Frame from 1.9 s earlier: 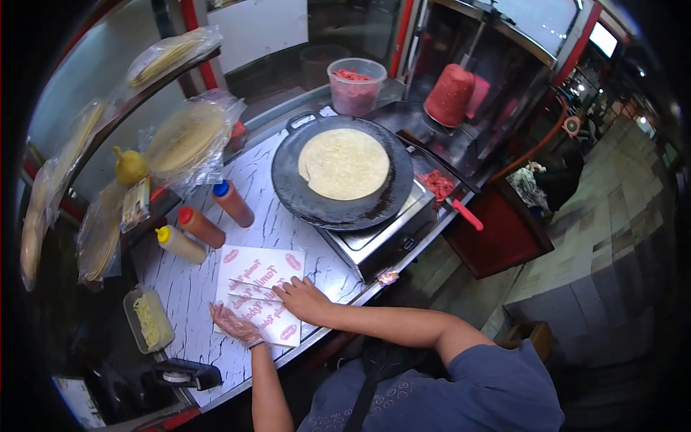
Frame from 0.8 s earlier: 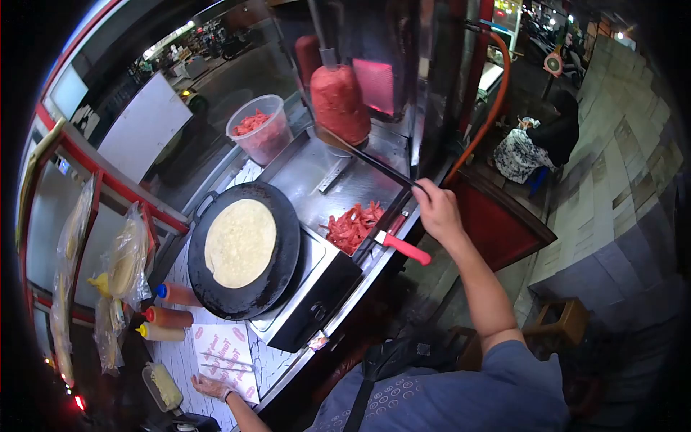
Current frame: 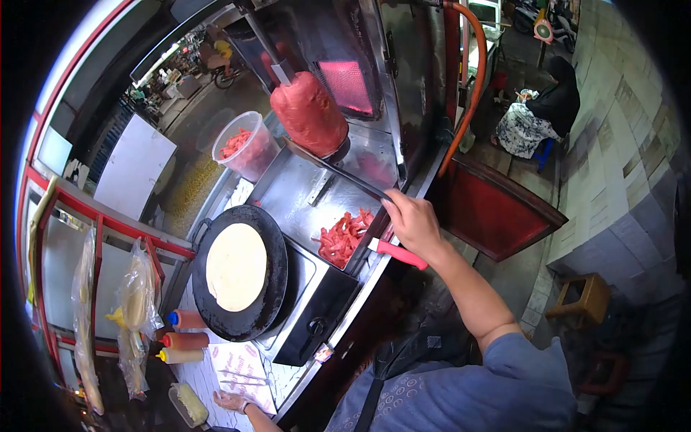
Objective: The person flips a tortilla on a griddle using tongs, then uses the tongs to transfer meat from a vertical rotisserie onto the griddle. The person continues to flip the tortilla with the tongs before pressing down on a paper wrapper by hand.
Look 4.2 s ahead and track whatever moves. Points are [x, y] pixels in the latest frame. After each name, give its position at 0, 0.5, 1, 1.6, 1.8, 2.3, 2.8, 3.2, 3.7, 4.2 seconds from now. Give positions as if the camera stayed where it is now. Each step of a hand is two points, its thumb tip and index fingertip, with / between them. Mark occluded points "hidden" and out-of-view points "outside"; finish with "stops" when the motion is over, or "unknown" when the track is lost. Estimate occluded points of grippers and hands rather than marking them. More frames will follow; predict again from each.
long black spatula: [345, 175] [350, 169] [353, 171] [338, 203] [334, 207] [336, 213] stops
left hand: [214, 389]/[213, 389] [214, 387]/[212, 388] [215, 387]/[212, 387] [217, 388]/[213, 388] [219, 388]/[215, 388] [226, 385]/[216, 384] stops
right hand: [384, 200]/[385, 193] [396, 189]/[398, 186] [401, 191]/[402, 187] [380, 220]/[380, 205] [374, 230]/[374, 211] [268, 385]/[259, 379] [258, 391]/[242, 378] [259, 385]/[248, 378] stops

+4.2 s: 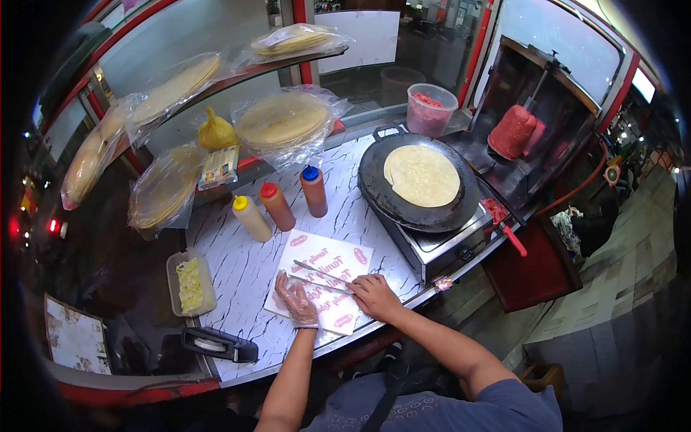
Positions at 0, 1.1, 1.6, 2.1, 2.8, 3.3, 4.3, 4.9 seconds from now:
metal tongs: [324, 278] [323, 278] [322, 279] [321, 278] [332, 275] [468, 190] [448, 179] [472, 194]
left hand: [298, 282]/[282, 270] [299, 282]/[283, 270] [300, 283]/[281, 271] [300, 282]/[283, 271] [292, 282]/[276, 272] [303, 275]/[287, 265] [302, 274]/[286, 265] [307, 274]/[295, 263]
right hand: [355, 294]/[349, 281] [354, 296]/[348, 281] [353, 296]/[347, 282] [354, 296]/[348, 280] [361, 288]/[361, 277] [487, 206]/[487, 193] [469, 189]/[466, 178] [488, 206]/[488, 196]

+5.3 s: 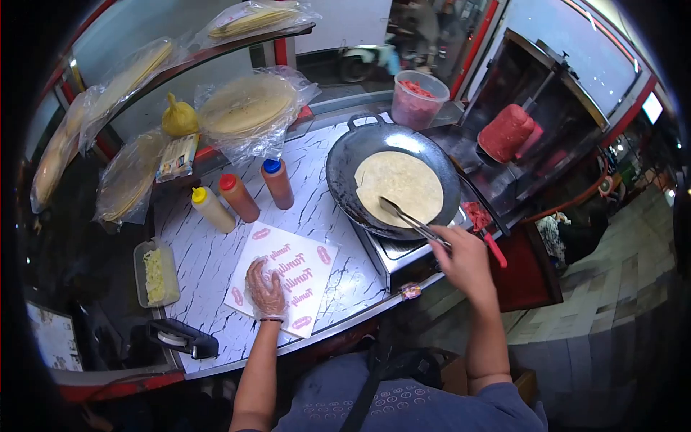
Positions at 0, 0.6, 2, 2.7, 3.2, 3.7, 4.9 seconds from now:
metal tongs: [412, 222] [445, 216] [425, 203] [426, 198] [405, 198] [297, 273] [298, 272]
right hand: [434, 240]/[435, 228] [462, 233]/[466, 219] [456, 214]/[454, 200] [446, 220]/[447, 207] [418, 238]/[424, 219] [317, 297]/[313, 276] [322, 355]/[319, 349]

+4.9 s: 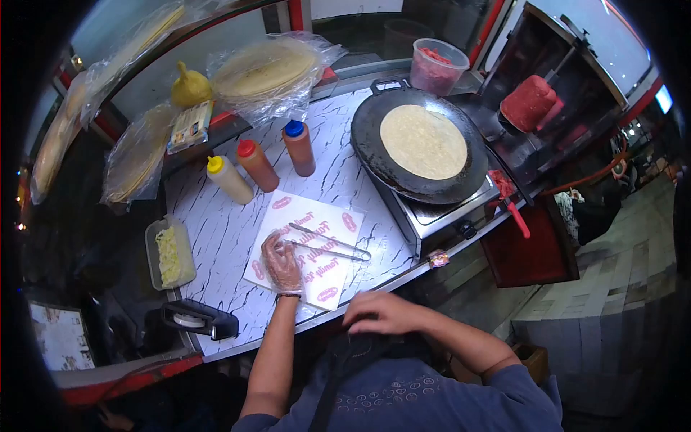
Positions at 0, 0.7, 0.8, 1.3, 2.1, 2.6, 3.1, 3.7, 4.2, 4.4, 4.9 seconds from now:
left hand: [288, 244]/[277, 233] [286, 242]/[276, 234] [286, 243]/[276, 234] [285, 245]/[275, 234] [287, 242]/[278, 232] [286, 244]/[277, 232] [288, 232]/[277, 221] [292, 92]/[270, 40] [261, 90]/[235, 58] [133, 157]/[117, 155] [102, 175]/[107, 183]
right hand: [353, 328]/[350, 321] [352, 267]/[348, 244] stops

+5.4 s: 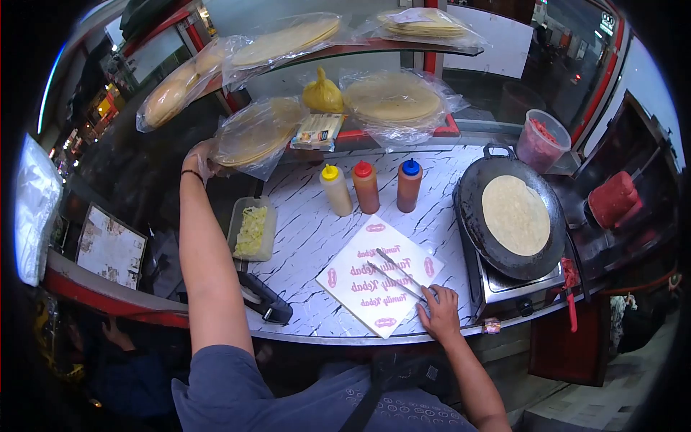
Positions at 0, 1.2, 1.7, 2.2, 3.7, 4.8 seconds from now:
metal tongs: [399, 275] [399, 275] [407, 276] [594, 251] [612, 248] [619, 251]
left hand: [214, 133]/[219, 141] [218, 137]/[221, 135] [203, 149]/[198, 137] [380, 255]/[373, 238] [385, 256]/[370, 243] [382, 255]/[366, 243]
right hand: [419, 304]/[424, 285] [420, 303]/[425, 283] [429, 299]/[436, 291] [595, 282]/[601, 275] [613, 271]/[616, 263] [617, 272]/[621, 265]

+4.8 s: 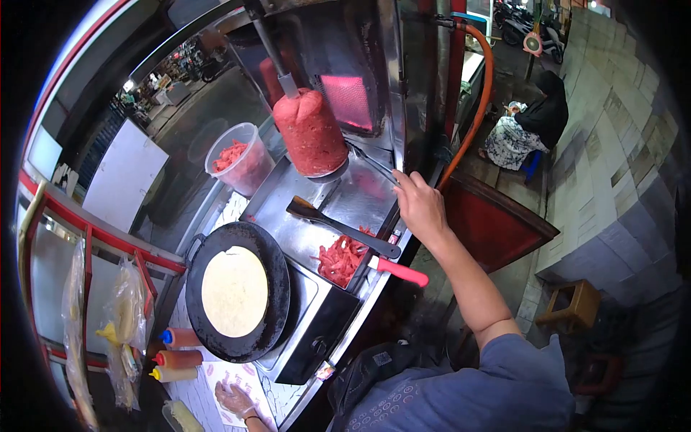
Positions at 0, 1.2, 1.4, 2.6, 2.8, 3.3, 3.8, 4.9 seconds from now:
metal tongs: [374, 164] [245, 349] [256, 329] [271, 297] [259, 280] [185, 304] [252, 319] [232, 354]
round tortilla with a torn edge: [234, 292] [225, 305] [229, 297] [232, 309] [232, 308] [177, 299] [217, 297] [203, 328]
red kebab meat cone on a spit: [310, 133] [298, 141] stops
right hand: [397, 186]/[397, 171] [274, 360]/[271, 343] [282, 339]/[283, 323] [297, 298]/[309, 293] [281, 273]/[295, 274] [208, 308]/[198, 283] [280, 327]/[275, 310] [254, 364]/[252, 349]

